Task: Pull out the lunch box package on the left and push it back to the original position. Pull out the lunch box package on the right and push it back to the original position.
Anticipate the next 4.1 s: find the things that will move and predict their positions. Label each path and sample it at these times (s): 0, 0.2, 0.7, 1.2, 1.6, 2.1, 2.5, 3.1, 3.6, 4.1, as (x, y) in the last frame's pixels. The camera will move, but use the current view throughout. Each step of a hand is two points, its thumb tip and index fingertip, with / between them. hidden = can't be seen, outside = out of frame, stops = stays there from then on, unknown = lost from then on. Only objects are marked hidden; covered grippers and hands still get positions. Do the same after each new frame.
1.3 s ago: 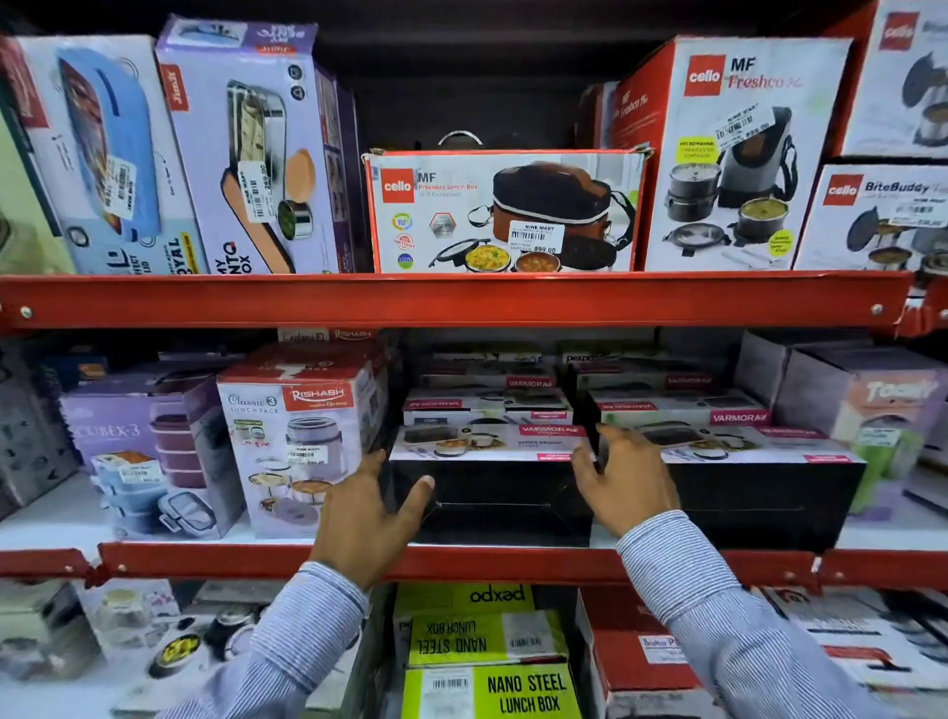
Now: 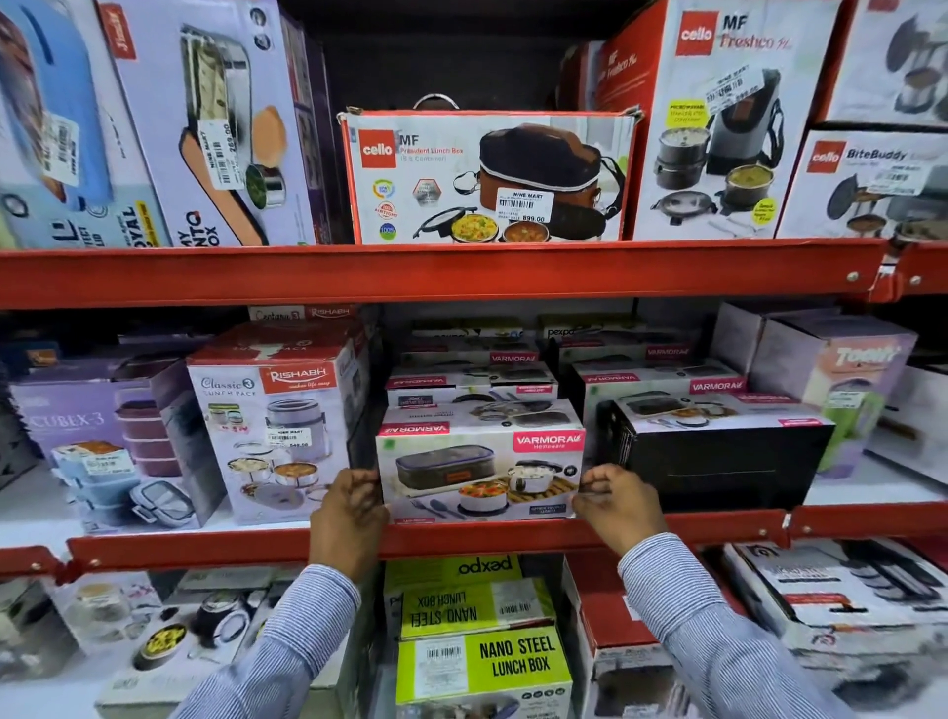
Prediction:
Varmora lunch box package: (717, 451) (717, 451) (717, 451) (726, 451) (731, 407) (689, 449) (685, 450) (696, 455) (707, 455) (707, 455)
left hand: (386, 519)/(380, 487) (384, 493)/(375, 470) (629, 471)/(617, 448) (707, 422)/(641, 439) (673, 412)/(641, 449) (628, 487)/(611, 458) (630, 481)/(596, 456) (631, 486)/(603, 463) (536, 522)/(529, 498) (400, 519)/(364, 479)
right hand: (570, 500)/(579, 488) (599, 504)/(600, 489) (800, 455)/(824, 435) (837, 421)/(814, 414) (848, 409)/(845, 422) (785, 485)/(791, 467) (777, 481)/(774, 459) (791, 494)/(785, 472) (725, 507)/(721, 482) (565, 511)/(581, 473)

